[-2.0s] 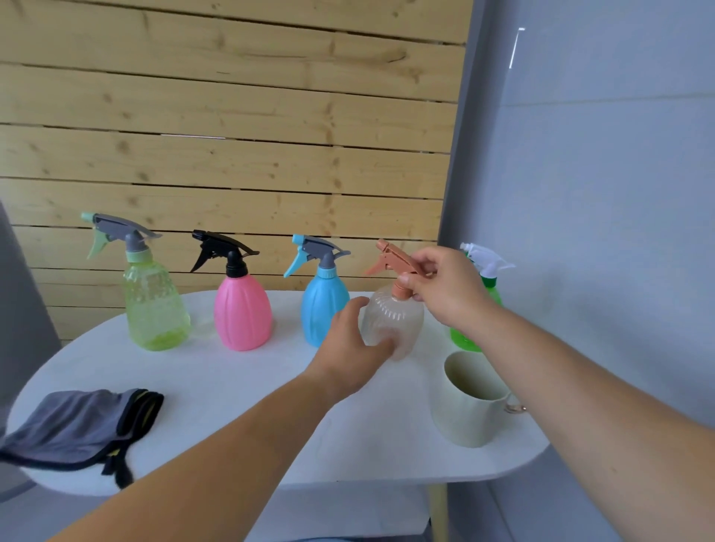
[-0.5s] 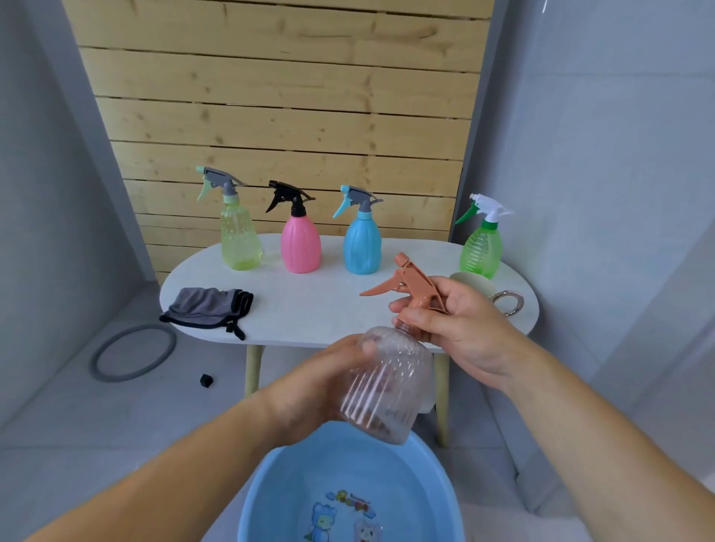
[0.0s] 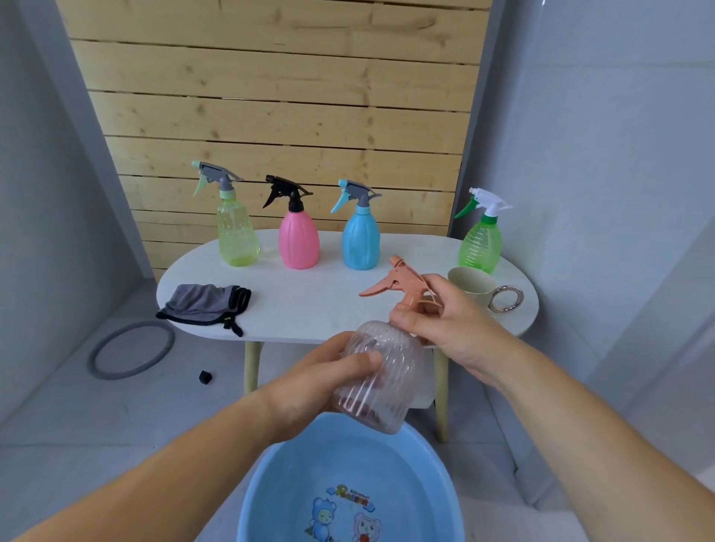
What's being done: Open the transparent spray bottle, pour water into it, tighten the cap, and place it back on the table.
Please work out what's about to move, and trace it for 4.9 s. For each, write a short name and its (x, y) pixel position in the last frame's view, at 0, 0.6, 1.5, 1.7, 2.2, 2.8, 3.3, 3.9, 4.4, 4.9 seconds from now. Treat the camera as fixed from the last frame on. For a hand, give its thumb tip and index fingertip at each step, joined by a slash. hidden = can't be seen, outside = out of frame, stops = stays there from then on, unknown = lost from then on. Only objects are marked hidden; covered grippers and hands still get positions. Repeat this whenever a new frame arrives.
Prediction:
transparent ribbed bottle: (379, 375) (375, 387) (345, 374) (346, 373) (347, 368) (368, 368) (421, 373) (392, 393) (339, 475) (340, 502)
orange spray head with tube: (407, 284) (401, 292) (474, 232) (428, 258) (398, 291) (388, 297) stops
cream mug with metal ring handle: (471, 288) (471, 288) (471, 288) (471, 288) (471, 288) (471, 288) (471, 288) (465, 310) (390, 446) (385, 503)
left hand: (379, 360)/(383, 344) (386, 368)/(380, 348) (353, 352)/(349, 347) (356, 352)/(351, 344) (358, 351)/(347, 336) (379, 352)/(367, 333) (436, 367)/(417, 337) (407, 403)/(395, 361) (354, 484)/(337, 443) (357, 518)/(328, 465)
right hand: (392, 315)/(397, 297) (381, 323)/(388, 307) (442, 249)/(453, 249) (397, 273)/(407, 271) (377, 295)/(387, 303) (444, 245)/(450, 267) (509, 294)/(512, 285) (483, 328)/(479, 340) (417, 441)/(419, 455) (400, 492)/(404, 513)

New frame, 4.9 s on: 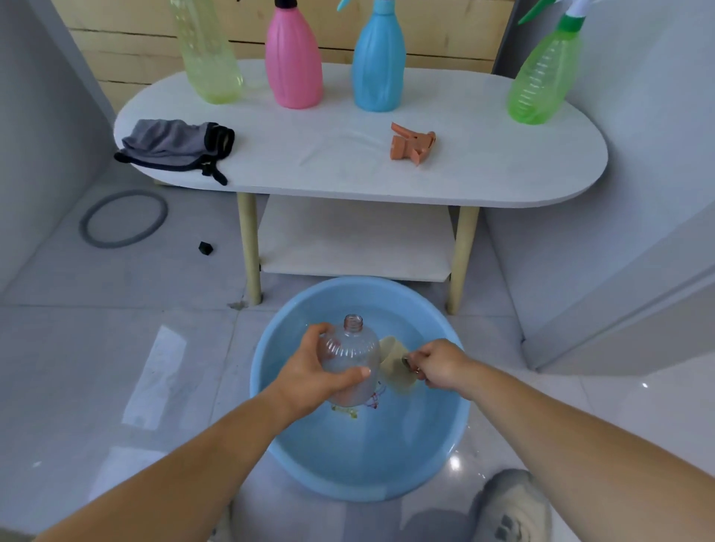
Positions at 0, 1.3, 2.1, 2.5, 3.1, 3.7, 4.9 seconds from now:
transparent ribbed bottle: (350, 362) (335, 369) (302, 327) (302, 311) (318, 303) (323, 296) (331, 300)
cream mug with metal ring handle: (395, 364) (390, 363) (367, 281) (353, 211) (340, 187) (358, 172) (375, 160)
left hand: (368, 376)/(337, 329) (352, 377)/(330, 340) (319, 347)/(303, 288) (315, 338)/(301, 259) (334, 323)/(320, 257) (338, 317)/(325, 252) (349, 318)/(332, 255)
right hand: (410, 355)/(412, 373) (403, 358)/(407, 375) (426, 270)/(422, 296) (461, 220)/(444, 252) (448, 210)/(440, 242) (459, 200)/(449, 229) (459, 212)/(446, 215)

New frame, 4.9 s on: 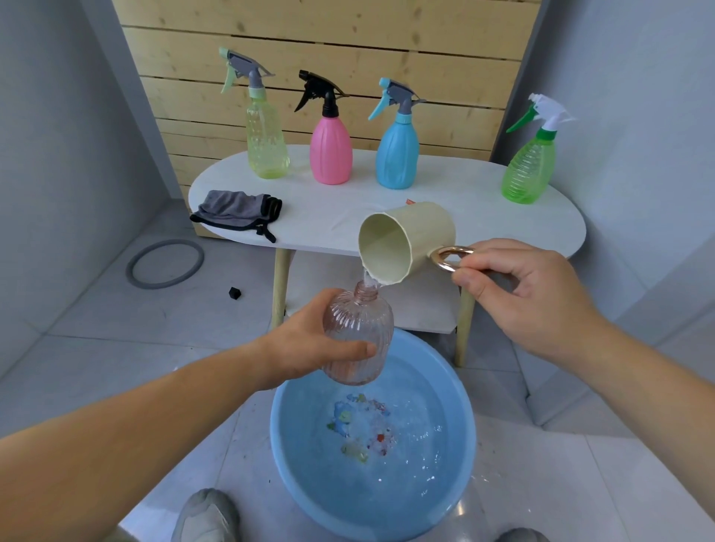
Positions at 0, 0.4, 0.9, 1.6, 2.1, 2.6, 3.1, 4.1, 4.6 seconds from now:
transparent ribbed bottle: (357, 336) (358, 339) (358, 339) (351, 359) (360, 401) (349, 418) (345, 418) (346, 407) (351, 391)
cream mug with metal ring handle: (404, 241) (405, 240) (403, 236) (392, 294) (387, 364) (380, 377) (383, 376) (380, 369) (388, 316)
left hand: (372, 351)/(359, 301) (369, 351)/(360, 304) (373, 353)/(359, 302) (366, 374)/(352, 326) (371, 421)/(361, 370) (354, 435)/(351, 391) (352, 432)/(348, 393) (357, 421)/(349, 379) (365, 409)/(356, 354)
right hand: (458, 273)/(449, 274) (458, 275)/(451, 278) (453, 279)/(454, 282) (414, 307)/(425, 338) (403, 371)/(407, 387) (404, 389)/(404, 401) (408, 392)/(410, 406) (405, 376)/(403, 389) (431, 323)/(429, 343)

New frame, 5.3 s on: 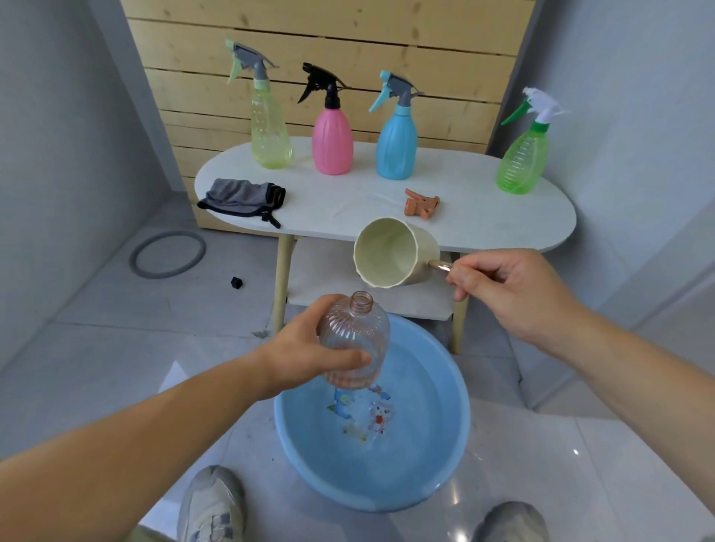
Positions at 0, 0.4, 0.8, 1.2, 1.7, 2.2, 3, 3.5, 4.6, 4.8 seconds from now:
transparent ribbed bottle: (354, 342) (355, 340) (353, 338) (354, 339) (354, 340) (355, 341) (355, 340) (350, 355) (368, 371) (363, 368)
cream mug with metal ring handle: (395, 253) (393, 256) (394, 256) (395, 254) (396, 247) (395, 243) (391, 239) (393, 282) (387, 351) (385, 352)
left hand: (367, 362)/(358, 308) (364, 355)/(358, 306) (364, 352)/(355, 304) (366, 353)/(356, 304) (365, 354)/(355, 304) (366, 357)/(357, 307) (368, 355)/(356, 304) (362, 375)/(351, 324) (375, 390)/(366, 349) (372, 386)/(363, 344)
right hand: (452, 268)/(446, 282) (444, 272)/(438, 282) (445, 275)/(438, 283) (446, 276)/(442, 284) (449, 272)/(446, 286) (445, 274)/(440, 281) (441, 279)/(441, 282) (426, 298)/(427, 319) (399, 369)/(406, 380) (397, 370)/(403, 381)

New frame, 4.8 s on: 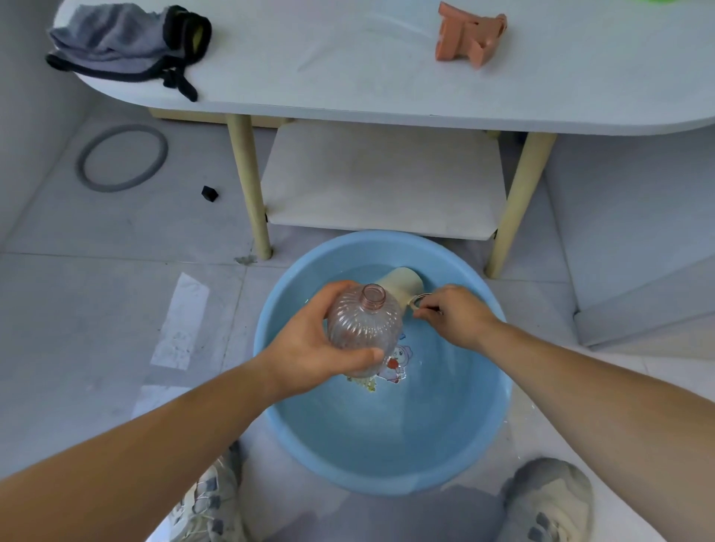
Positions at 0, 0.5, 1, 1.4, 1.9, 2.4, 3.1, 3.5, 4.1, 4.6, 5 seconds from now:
transparent ribbed bottle: (364, 330) (354, 334) (336, 335) (318, 322) (299, 334) (324, 326) (331, 331) stops
cream mug with metal ring handle: (400, 287) (399, 296) (404, 281) (396, 213) (369, 164) (384, 175) (394, 168) (390, 167) (385, 157) (384, 147) (382, 151)
left hand: (377, 357)/(365, 294) (368, 361)/(352, 296) (356, 368)/(337, 301) (341, 359)/(321, 276) (319, 381)/(302, 272) (351, 368)/(327, 266) (356, 365)/(334, 271) (355, 363)/(330, 267) (357, 362)/(335, 269) stops
right hand: (416, 311)/(424, 324) (418, 311)/(426, 326) (440, 289)/(440, 305) (481, 228)/(474, 260) (533, 183)/(533, 266) (534, 204)/(532, 265) (536, 206)/(519, 236) (531, 211)/(527, 244) (531, 213)/(568, 275) (536, 217)/(562, 272) (524, 229)/(524, 262)

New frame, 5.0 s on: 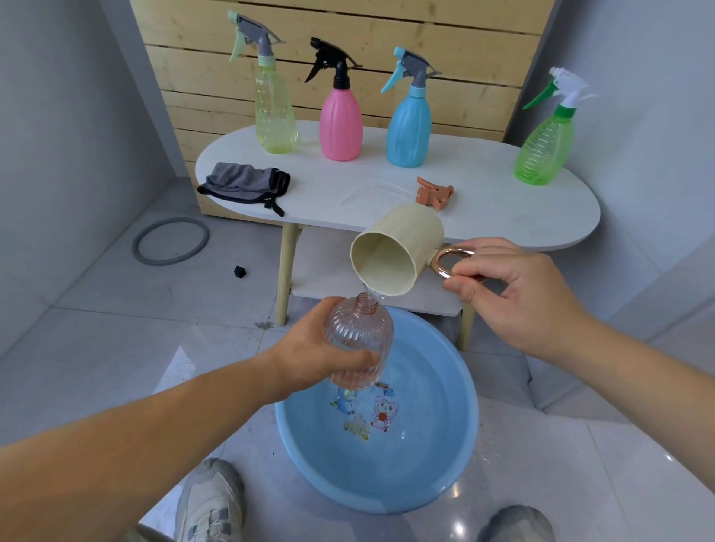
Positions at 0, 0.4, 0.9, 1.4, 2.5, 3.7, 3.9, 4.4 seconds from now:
transparent ribbed bottle: (359, 341) (359, 342) (359, 342) (358, 340) (431, 269) (416, 264) (394, 262) (365, 262)
orange spray head with tube: (433, 193) (433, 193) (433, 193) (433, 193) (433, 193) (434, 190) (426, 195) (439, 176)
cream mug with metal ring handle: (397, 249) (394, 247) (389, 244) (389, 252) (506, 192) (524, 182) stops
left hand: (374, 359)/(362, 309) (374, 359)/(362, 309) (372, 360)/(360, 309) (373, 357)/(360, 306) (448, 286)/(437, 241) (433, 277)/(418, 236) (410, 274)/(395, 233) (383, 274)/(368, 234)
right hand: (446, 279)/(446, 290) (445, 280)/(443, 286) (445, 281)/(450, 286) (441, 274)/(444, 286) (573, 173)/(561, 178) (433, 183)/(434, 185) (420, 203)/(427, 178) (435, 177)/(438, 168)

